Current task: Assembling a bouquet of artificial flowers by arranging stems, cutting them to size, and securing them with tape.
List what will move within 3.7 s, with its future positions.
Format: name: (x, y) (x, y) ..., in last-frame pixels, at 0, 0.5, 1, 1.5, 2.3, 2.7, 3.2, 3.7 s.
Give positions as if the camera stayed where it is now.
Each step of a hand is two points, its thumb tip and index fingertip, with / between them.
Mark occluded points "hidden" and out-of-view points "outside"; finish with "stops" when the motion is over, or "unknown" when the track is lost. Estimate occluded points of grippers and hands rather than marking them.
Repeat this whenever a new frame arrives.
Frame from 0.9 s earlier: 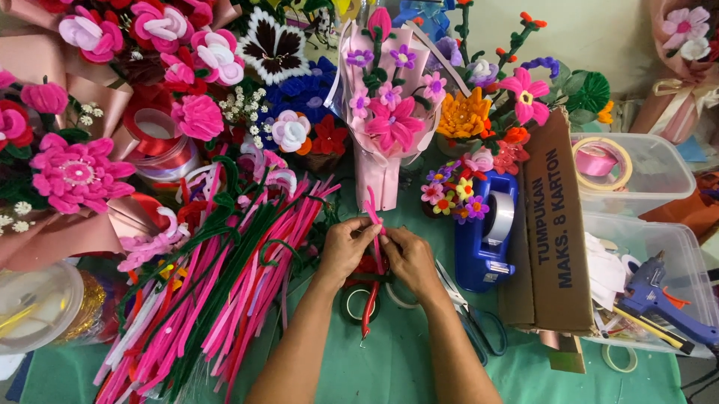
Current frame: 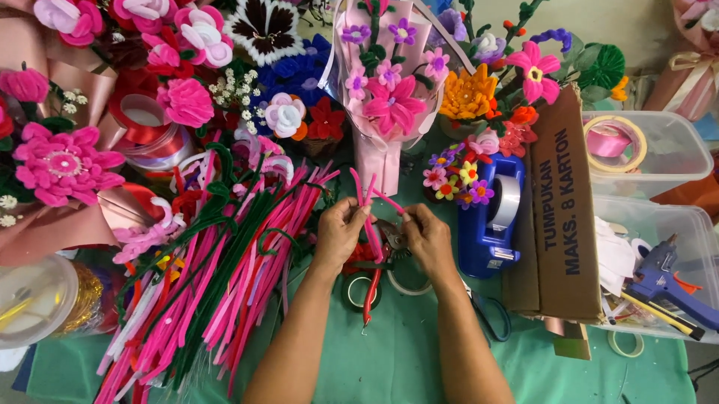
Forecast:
single pink pipe cleaner: (392, 204) (396, 199) (403, 189) (411, 196) (414, 230) (417, 226) (421, 232) (434, 231)
small bunch of pink pipe cleaners: (370, 227) (372, 228) (383, 229) (385, 228) (381, 247) (377, 263) (377, 263) hidden
left hand: (369, 208)/(372, 206) (379, 218)/(378, 214) (391, 232)/(387, 222) (389, 235)/(386, 221) (396, 237)/(408, 217) (380, 227)/(398, 211) (383, 230)/(403, 213) (408, 242)/(415, 228)
right hand: (406, 218)/(398, 217) (417, 218)/(409, 218) (431, 204)/(421, 206) (440, 212)/(430, 212) (431, 233)/(431, 240) (441, 238)/(462, 260) (449, 247)/(462, 275) (470, 225)/(458, 253)

